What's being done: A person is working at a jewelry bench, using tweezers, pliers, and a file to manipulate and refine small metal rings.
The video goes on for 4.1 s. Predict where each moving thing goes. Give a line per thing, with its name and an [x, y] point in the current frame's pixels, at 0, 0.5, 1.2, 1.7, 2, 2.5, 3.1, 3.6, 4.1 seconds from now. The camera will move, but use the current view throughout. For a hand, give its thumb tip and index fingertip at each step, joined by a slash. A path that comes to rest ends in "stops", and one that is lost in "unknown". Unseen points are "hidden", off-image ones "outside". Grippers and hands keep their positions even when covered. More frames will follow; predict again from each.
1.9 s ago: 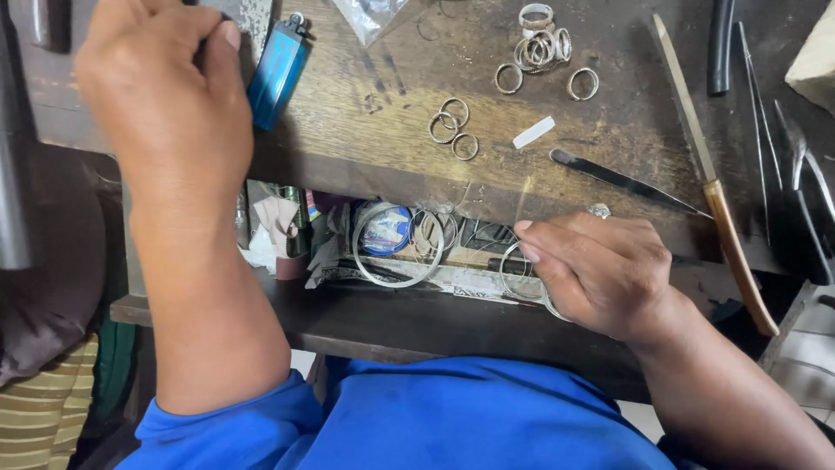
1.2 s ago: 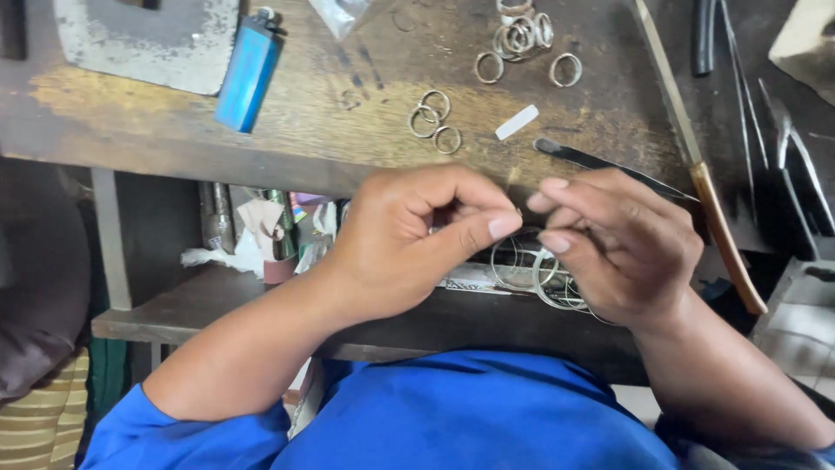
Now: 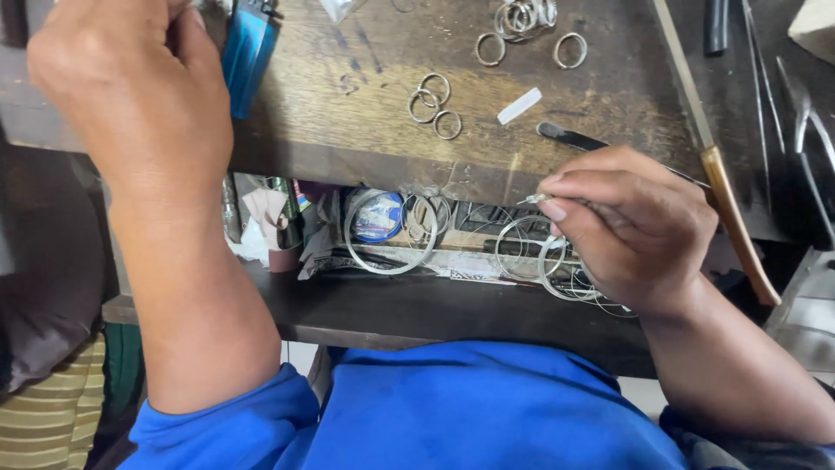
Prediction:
small silver ring: [535, 198] [619, 156] [607, 158] [553, 200] hidden hidden hidden [549, 184] [542, 169]
black tweezers: [594, 145] [594, 145] [594, 145] [594, 145] [594, 145] [594, 145] [594, 145] [594, 145] [638, 149]
left hand: outside/[182, 1] [549, 168]/[551, 186] [557, 186]/[552, 155] [515, 168]/[527, 169] [510, 160]/[520, 168] [504, 163]/[500, 185] [508, 161]/[510, 175] [542, 184]/[549, 174] [536, 182]/[541, 170]
right hand: [537, 192]/[549, 188] [630, 142]/[635, 146] [613, 141]/[623, 147] [609, 149]/[599, 154] [570, 188]/[566, 190] [493, 213]/[479, 210] [494, 260]/[501, 264] [581, 189]/[589, 184] [678, 167]/[657, 132]

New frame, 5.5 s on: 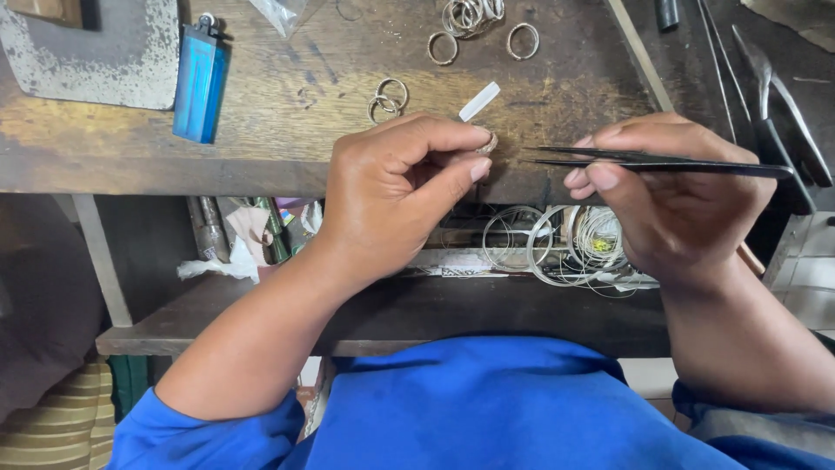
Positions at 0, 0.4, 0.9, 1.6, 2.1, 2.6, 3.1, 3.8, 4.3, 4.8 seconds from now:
black tweezers: [659, 161] [655, 175] [645, 176] [635, 178] [651, 172] [645, 173] [641, 175] [646, 174] [651, 170] [642, 172]
right hand: [592, 160]/[607, 144] [586, 171]/[601, 155] [581, 158]/[592, 165] [569, 163]/[583, 163] [589, 160]/[597, 158] [596, 182]/[605, 160] [585, 177]/[596, 160] [587, 179]/[605, 160] [600, 181]/[612, 157] [590, 185]/[595, 158]

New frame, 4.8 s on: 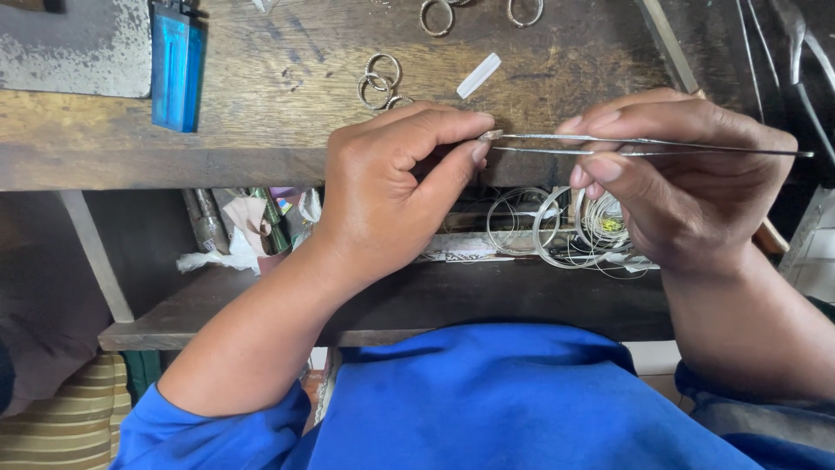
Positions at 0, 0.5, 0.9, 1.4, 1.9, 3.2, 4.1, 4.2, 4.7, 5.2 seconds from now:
small silver ring: [492, 134] [483, 126] [474, 116] [481, 111] [486, 111] [474, 123] [474, 121] stops
black tweezers: [655, 146] [680, 130] [678, 124] [685, 122] stops
left hand: [482, 138]/[489, 122] [483, 141]/[478, 144] [477, 134]/[476, 134] [475, 127]/[475, 113] [477, 123]/[480, 103] [465, 120]/[479, 98] stops
right hand: [597, 163]/[603, 133] [623, 147]/[613, 114] [614, 141]/[597, 109] [625, 138]/[615, 107] [629, 138]/[618, 107] [620, 137]/[620, 103] stops

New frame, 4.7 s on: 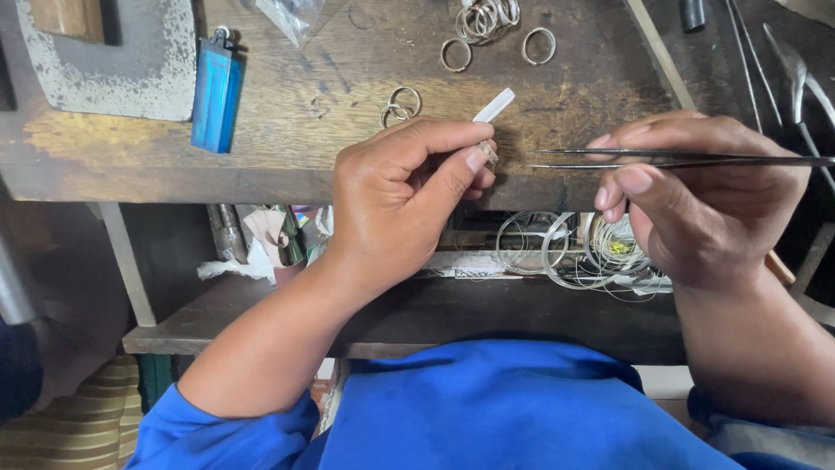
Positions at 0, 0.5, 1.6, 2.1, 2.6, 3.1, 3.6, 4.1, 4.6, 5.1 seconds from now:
small silver ring: [488, 151] [489, 151] hidden [71, 67] stops
black tweezers: [686, 159] [687, 158] [670, 157] [675, 152] [703, 152] [706, 143] [704, 150] [682, 142] [614, 125] [613, 112]
left hand: [479, 153]/[489, 135] [479, 153]/[489, 135] [41, 81]/[53, 131] outside/[62, 120] [555, 261]/[477, 279] [562, 253]/[482, 262] [559, 255]/[479, 267] [553, 266]/[481, 278] [560, 275]/[487, 285] [558, 217]/[495, 235]
right hand: [624, 172]/[621, 145] [627, 171]/[624, 144] [639, 176]/[642, 146] [634, 170]/[633, 138] [659, 170]/[645, 142] [661, 158]/[641, 138] [671, 168]/[643, 146] [670, 160]/[632, 131] [611, 158]/[624, 117] [609, 159]/[626, 105]

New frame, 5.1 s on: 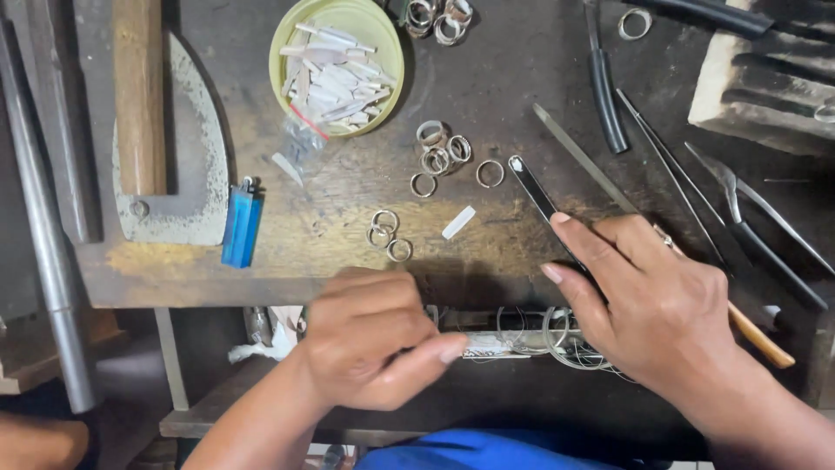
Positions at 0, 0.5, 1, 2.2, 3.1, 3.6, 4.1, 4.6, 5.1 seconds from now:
wide shiny silver ring: [634, 25] [634, 25] [634, 25] [634, 25] [628, 44] [576, 268] [591, 259] [560, 281] [512, 301]
left hand: [464, 337]/[426, 346] [453, 37]/[462, 9] [472, 4]/[468, 1] [489, 340]/[510, 321] [485, 350]/[511, 329] [486, 344]/[507, 326] [464, 292]/[468, 285] [490, 327]/[472, 295] [495, 325]/[472, 292]
right hand: [552, 261]/[558, 217] [556, 258]/[558, 217] [557, 259]/[562, 216] [549, 267]/[565, 220] [633, 58]/[638, 65] [573, 276]/[571, 303] [593, 278]/[616, 233] [560, 300]/[575, 253] [509, 311]/[516, 282]

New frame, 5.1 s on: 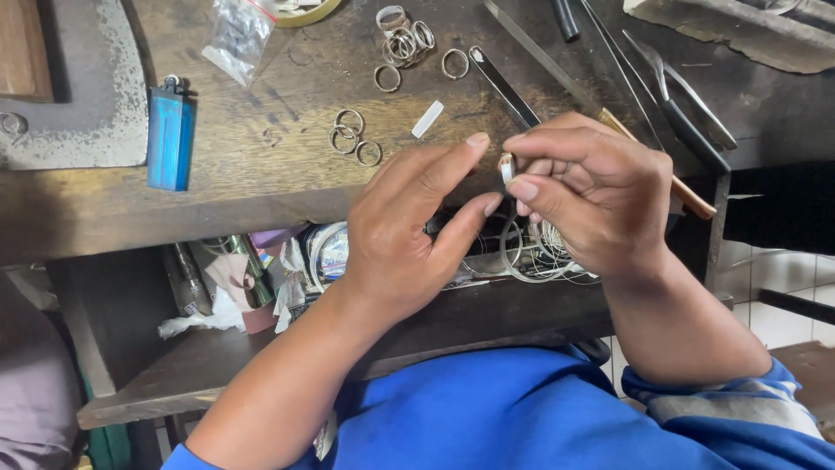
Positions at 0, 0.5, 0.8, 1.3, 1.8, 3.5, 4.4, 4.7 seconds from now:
wide shiny silver ring: [506, 168] [505, 171] [505, 174] [497, 179] [493, 176] [450, 159] [433, 177] [437, 164]
pliers with black rubber handles: [565, 17] [565, 17] [565, 17] [565, 17] [565, 17] [565, 17] [777, 208] [573, 150]
left hand: [495, 192]/[479, 143] [498, 192]/[482, 148] [500, 194]/[485, 151] [489, 203]/[488, 158] [476, 196]/[485, 154] [438, 180]/[437, 143] [437, 194]/[431, 151] [441, 189]/[435, 139]
right hand: [503, 180]/[511, 144] [502, 181]/[511, 151] [495, 183]/[510, 154] [515, 182]/[506, 157] [497, 184]/[502, 159] outside [781, 110]/[773, 124] [580, 184]/[572, 167]

